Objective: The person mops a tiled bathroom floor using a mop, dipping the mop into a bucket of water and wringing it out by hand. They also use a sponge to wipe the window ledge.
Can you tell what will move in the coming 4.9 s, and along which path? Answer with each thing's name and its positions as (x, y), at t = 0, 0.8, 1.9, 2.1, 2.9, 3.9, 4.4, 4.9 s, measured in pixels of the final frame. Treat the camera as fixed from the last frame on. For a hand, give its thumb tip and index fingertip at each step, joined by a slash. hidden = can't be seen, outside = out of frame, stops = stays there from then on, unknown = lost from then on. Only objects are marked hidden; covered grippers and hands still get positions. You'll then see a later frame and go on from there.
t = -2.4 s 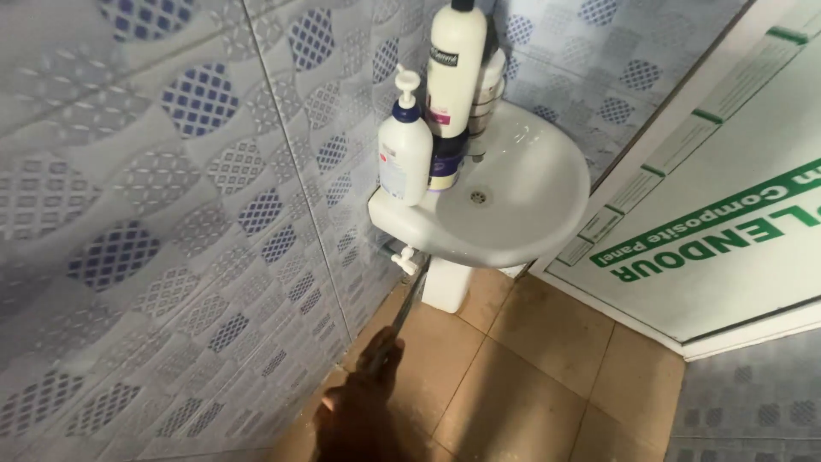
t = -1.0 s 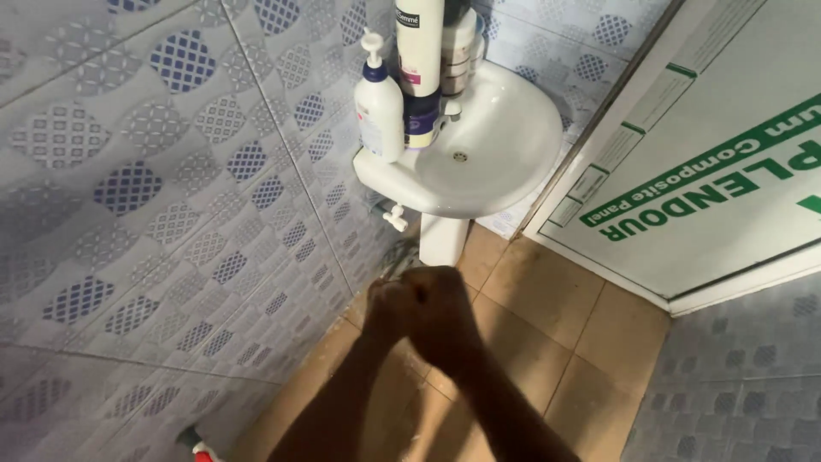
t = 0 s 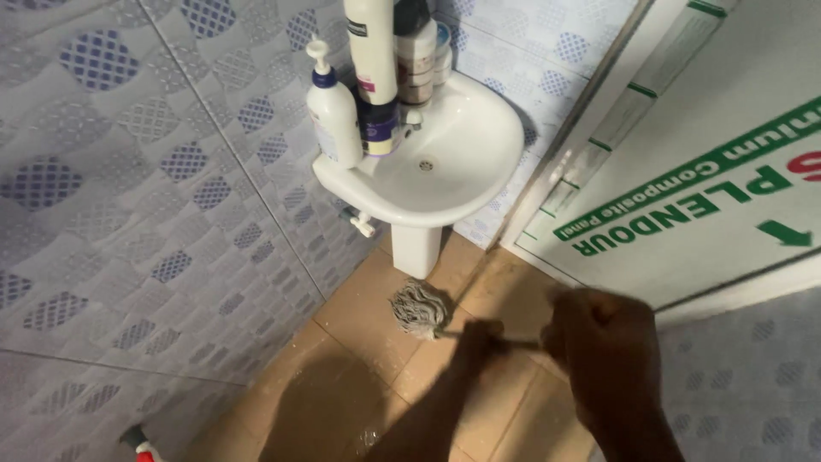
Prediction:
string mop with dark handle: (449, 335) (494, 393) outside (538, 447) (677, 413) (548, 211) (597, 172) (656, 207)
left hand: (513, 339)/(500, 339) (561, 403)/(555, 407) outside outside outside/(699, 461) (523, 219)/(519, 214) (618, 228)/(601, 230) (679, 264)/(671, 262)
right hand: (554, 288)/(564, 330) (720, 374)/(726, 427) outside outside outside (629, 212)/(620, 220) (759, 132)/(750, 143) outside

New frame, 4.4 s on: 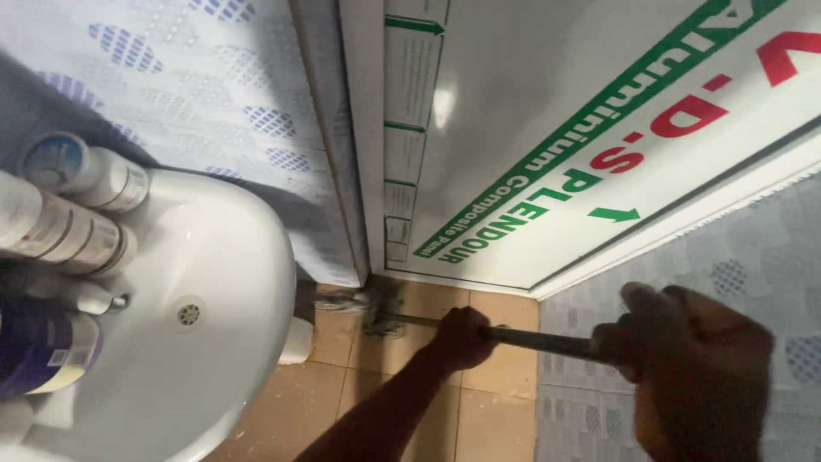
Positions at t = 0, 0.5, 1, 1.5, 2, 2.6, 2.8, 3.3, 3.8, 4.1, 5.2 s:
string mop with dark handle: (430, 322) (530, 327) (521, 372) (570, 454) outside outside outside outside outside outside hidden
left hand: (498, 336)/(479, 343) (586, 370)/(577, 364) (574, 401)/(550, 409) outside (498, 460)/outside outside outside outside outside outside outside
right hand: (633, 295)/(627, 337) (790, 436)/(819, 429) outside outside outside outside outside outside unknown

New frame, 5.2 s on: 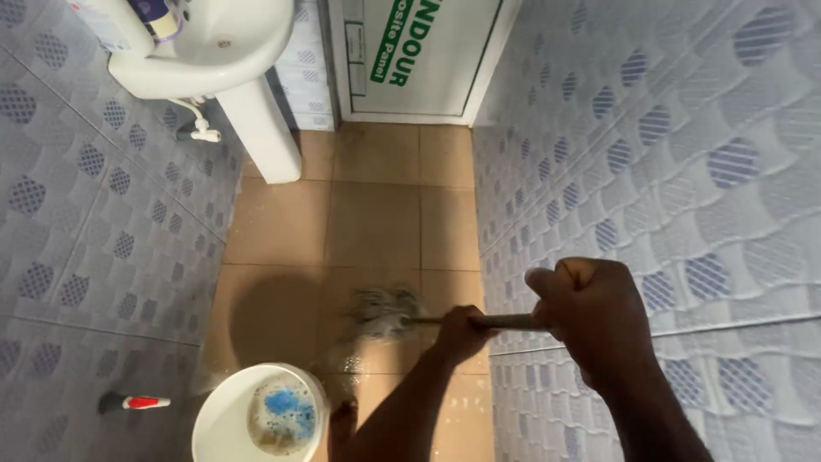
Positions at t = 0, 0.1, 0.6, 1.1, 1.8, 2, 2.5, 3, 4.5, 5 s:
string mop with dark handle: (430, 321) (468, 356) (564, 452) (408, 268) (250, 183) (243, 150) (274, 134) (284, 128) (254, 127) (246, 235)
left hand: (502, 335)/(484, 334) (534, 361)/(515, 360) (540, 455)/(528, 449) (428, 274)/(422, 279) (328, 196)/(326, 196) (313, 167)/(314, 168) (326, 119)/(329, 132) (337, 139)/(338, 147) (272, 165)/(275, 162) (276, 259)/(278, 269)
right hand: (534, 279)/(566, 320) (574, 316)/(617, 357) (615, 384)/(638, 432) (420, 207)/(424, 250) (249, 50)/(264, 74) (246, 54)/(261, 77) outside outside (231, 40)/(256, 37) (131, 187)/(155, 166)

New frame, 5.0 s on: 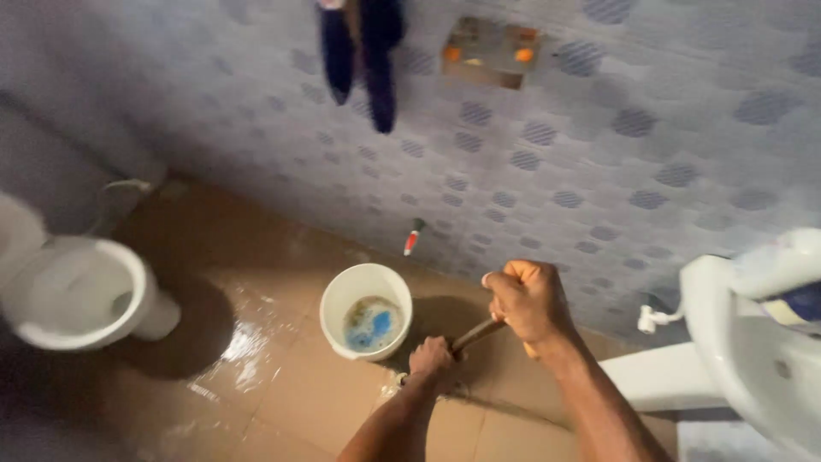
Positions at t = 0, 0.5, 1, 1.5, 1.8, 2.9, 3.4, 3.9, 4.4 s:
string mop with dark handle: (462, 341) (278, 383) (235, 356) (447, 229) (527, 211) (499, 285) stops
blue mesh sponge: (377, 325) (377, 325) (377, 325) (377, 325) (377, 325) (377, 325) (377, 325) (377, 325) (343, 275)
left hand: (455, 350)/(446, 349) (307, 363)/(300, 371) (277, 303)/(263, 326) (458, 206)/(437, 224) (530, 185)/(503, 165) (393, 225)/(372, 225) (337, 273)/(321, 270) (301, 233)/(290, 233) (308, 237)/(298, 245)
right hand: (484, 276)/(502, 298) (246, 338)/(269, 340) (146, 252)/(153, 232) (439, 97)/(446, 94) (533, 127)/(546, 122) (461, 235)/(470, 221) (369, 287)/(374, 278) (338, 245)/(344, 251) (331, 253)/(328, 240)

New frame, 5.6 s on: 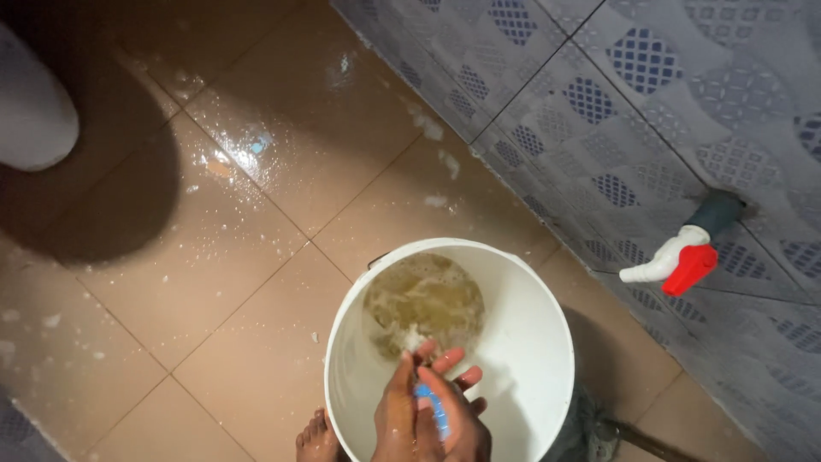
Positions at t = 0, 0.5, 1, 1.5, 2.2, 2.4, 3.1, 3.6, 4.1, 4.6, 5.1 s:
white plastic bucket: (449, 357) (449, 357) (449, 357) (449, 357) (449, 357) (449, 357) (438, 389) (425, 440) (409, 391) (482, 286) (482, 277)
blue mesh sponge: (432, 408) (426, 408) (424, 370) (417, 360) (407, 346) (409, 360) (405, 365) (378, 337) (372, 295) (432, 304) (469, 314)
left hand: (397, 355)/(424, 350) (415, 354)/(449, 350) (418, 361)/(439, 360) (415, 360)/(430, 354) (430, 348)/(426, 341) (434, 361)/(412, 348) (408, 386)/(388, 374) (373, 352)/(348, 342) (360, 295)/(337, 293) (431, 288)/(426, 287) (504, 303)/(488, 302)
right hand: (418, 402)/(418, 371) (427, 401)/(427, 388) (435, 359)/(418, 377) (427, 348)/(404, 362) (429, 379)/(437, 334) (467, 436)/(464, 400) (466, 436)/(460, 436) (447, 387)/(435, 382) (445, 338)/(408, 331) (484, 376)/(486, 374) (488, 387)/(491, 381)

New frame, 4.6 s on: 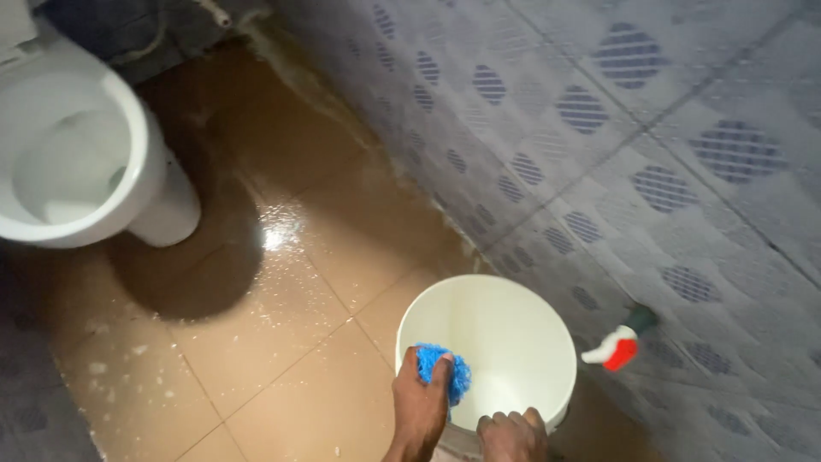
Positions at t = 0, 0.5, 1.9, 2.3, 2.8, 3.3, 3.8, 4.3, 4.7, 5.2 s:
white plastic bucket: (485, 359) (481, 349) (514, 370) stops
blue mesh sponge: (443, 370) (491, 382) (549, 336) (539, 314) (540, 318) (529, 330) (538, 370) (595, 397) (625, 401) outside
left hand: (448, 358)/(443, 357) (500, 374)/(489, 372) (538, 336)/(539, 332) (568, 325)/(558, 324) (551, 311)/(541, 320) (539, 338)/(532, 322) (531, 322)/(528, 326) (590, 369)/(595, 390) (625, 395)/(627, 398) outside
right hand: (483, 436)/(485, 434) (486, 450)/(488, 445) (592, 359)/(582, 358) (561, 322)/(548, 320) (565, 320)/(545, 318) (546, 334)/(535, 330) (556, 347)/(539, 350) (577, 383)/(561, 378) (641, 409)/(610, 424) outside

